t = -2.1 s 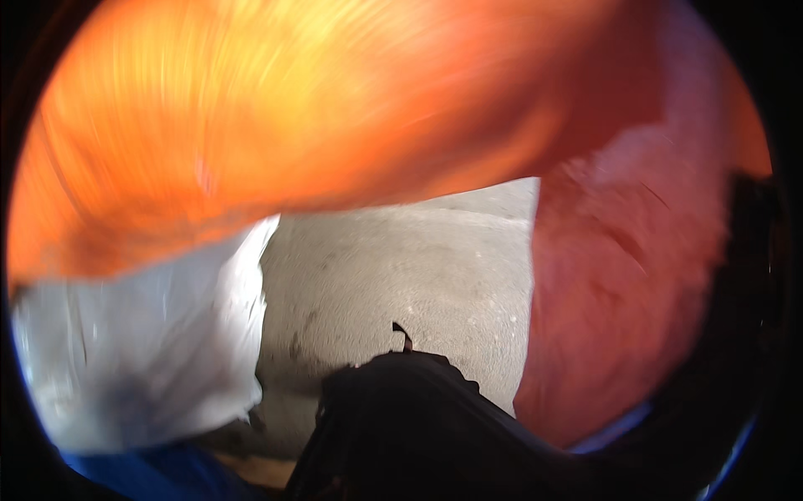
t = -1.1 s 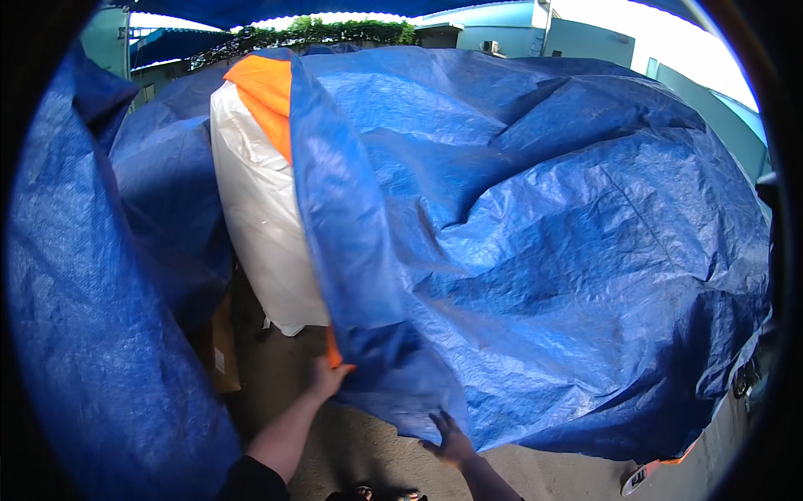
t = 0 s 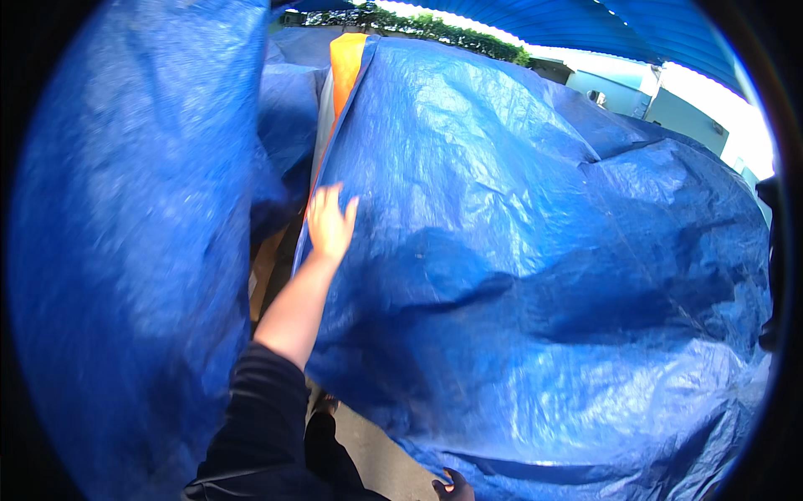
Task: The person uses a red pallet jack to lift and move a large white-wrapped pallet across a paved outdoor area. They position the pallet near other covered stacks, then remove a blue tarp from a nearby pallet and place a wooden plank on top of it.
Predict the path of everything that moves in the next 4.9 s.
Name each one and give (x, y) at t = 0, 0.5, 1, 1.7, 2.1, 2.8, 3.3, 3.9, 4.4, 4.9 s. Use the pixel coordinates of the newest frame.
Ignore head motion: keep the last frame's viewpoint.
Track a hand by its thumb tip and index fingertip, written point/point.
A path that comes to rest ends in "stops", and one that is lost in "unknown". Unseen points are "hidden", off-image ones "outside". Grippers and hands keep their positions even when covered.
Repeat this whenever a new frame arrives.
blue tarp with orange underside: (527, 263) (476, 184) (695, 287) stops
left hand: (353, 204)/(339, 187) (303, 66)/(301, 70) (320, 80)/(309, 68) (477, 478)/(488, 453) outside/(665, 485) outside unknown
right hand: (433, 481)/(446, 465) (419, 435)/(431, 430) (405, 441)/(412, 444) outside outside unknown

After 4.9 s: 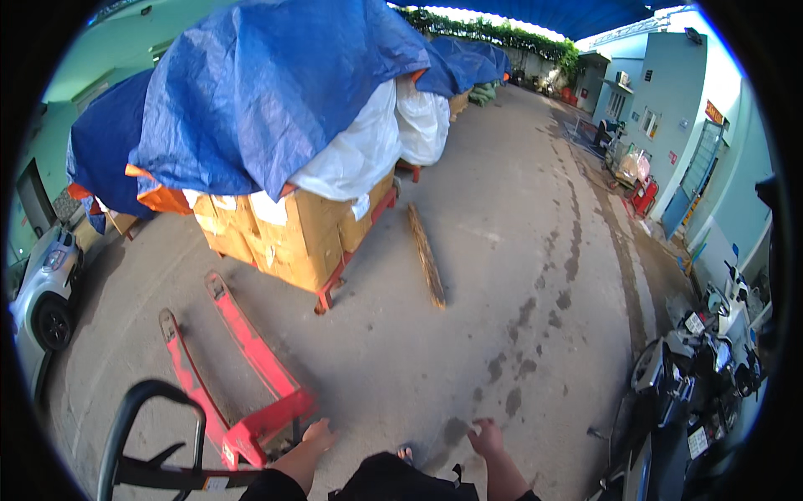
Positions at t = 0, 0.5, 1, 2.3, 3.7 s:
left hand: (339, 434)/(327, 419) (311, 199)/(282, 162) (293, 144)/(259, 132) (157, 176)/(158, 195) (293, 144)/(289, 129)
right hand: (471, 428)/(478, 421) (500, 364)/(503, 363) (457, 302)/(457, 304) (254, 192)/(255, 190) (375, 266)/(379, 271)

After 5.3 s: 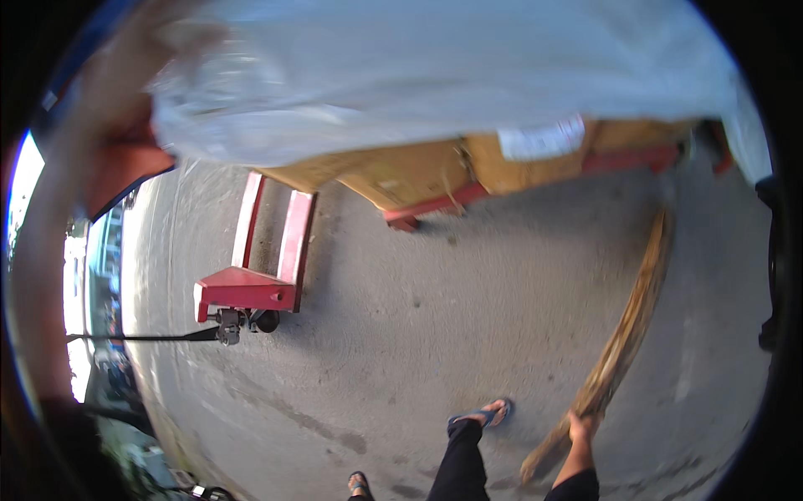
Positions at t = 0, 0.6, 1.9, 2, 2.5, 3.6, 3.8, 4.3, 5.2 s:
wooden plank: (621, 351) (432, 480) (141, 298) (141, 285) (145, 206) (230, 24) outside outside outside
left hand: (251, 150)/(245, 58) (240, 482)/(241, 479) (128, 300)/(130, 300) (127, 288)/(130, 287) (152, 262)/(154, 267) (222, 67)/(221, 70) (266, 3)/(268, 3) (291, 1)/(287, 4) outside
right hand: (567, 413)/(592, 416) outside (166, 320)/(173, 305) (166, 307)/(173, 293) (159, 242)/(171, 235) (236, 62)/(248, 60) (271, 26)/(283, 27) outside outside

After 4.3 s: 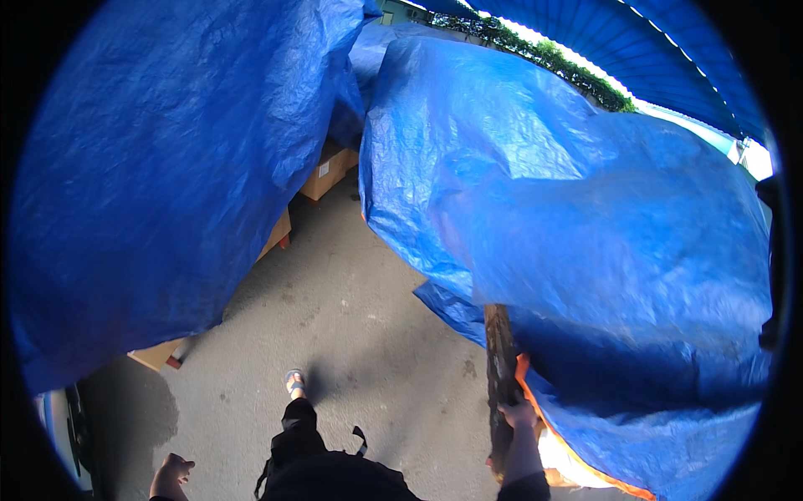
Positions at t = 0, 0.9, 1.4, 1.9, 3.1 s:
wooden plank: (502, 376) (360, 276) (503, 76) (497, 56) hidden
left hand: (194, 462)/(190, 470) (333, 292)/(362, 290) (448, 89)/(460, 90) (362, 205)/(359, 209) (547, 133)/(554, 142)
right hand: (498, 411)/(520, 392) (435, 296)/(431, 278) (497, 123)/(516, 113) (508, 54)/(516, 54) (307, 283)/(318, 299)

